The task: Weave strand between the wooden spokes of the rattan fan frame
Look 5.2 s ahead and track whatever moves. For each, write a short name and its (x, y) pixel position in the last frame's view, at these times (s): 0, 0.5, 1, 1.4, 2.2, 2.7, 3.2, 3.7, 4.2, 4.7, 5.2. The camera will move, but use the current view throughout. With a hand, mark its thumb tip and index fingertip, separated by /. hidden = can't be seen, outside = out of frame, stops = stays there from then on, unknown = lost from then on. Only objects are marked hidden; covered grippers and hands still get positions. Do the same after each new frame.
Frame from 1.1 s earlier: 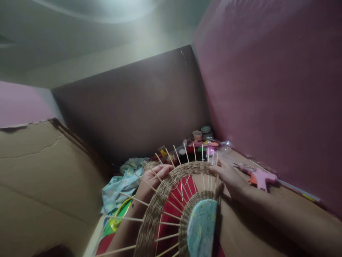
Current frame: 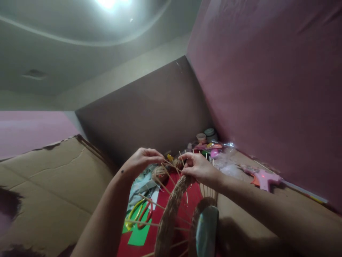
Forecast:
woven rattan fan frame with wooden spokes: (184, 213) (180, 216) (183, 219) (185, 220) (183, 215) (184, 219) (186, 220) (184, 222) (182, 230) (174, 223) (173, 225)
tan weaving strand: (171, 165) (169, 165) (166, 190) (171, 197) (175, 186) (162, 181) (164, 175) hidden hidden hidden hidden
left hand: (166, 158)/(166, 160) (163, 159)/(160, 165) (157, 195)/(157, 202) (164, 205)/(166, 209) (172, 192)/(174, 197) (140, 181)/(140, 187) (147, 169)/(150, 172) unknown
right hand: (183, 173)/(178, 163) (182, 172)/(178, 166) (184, 169)/(181, 164) (187, 169)/(182, 161) (182, 171)/(176, 162) (178, 177)/(174, 175) (177, 177)/(174, 175) (176, 178)/(176, 179) (176, 190)/(175, 182) (179, 177)/(182, 176) (182, 174)/(176, 164)

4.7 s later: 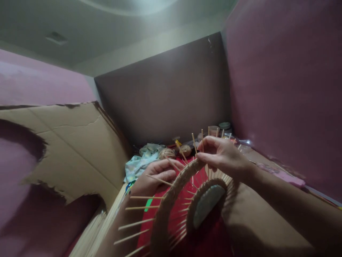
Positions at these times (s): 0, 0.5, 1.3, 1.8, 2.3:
woven rattan fan frame with wooden spokes: (187, 196) (186, 197) (186, 206) (185, 206) (183, 208)
tan weaving strand: hidden hidden (165, 169) (165, 184) (171, 190)
left hand: (178, 173)/(183, 170) (174, 181)/(182, 176) (145, 163)/(151, 167) (152, 182)/(153, 185) (159, 211)/(164, 217)
right hand: (197, 156)/(200, 156) (204, 152)/(199, 141) (189, 173)/(184, 174) (190, 172)/(185, 173) (191, 175)/(183, 168)

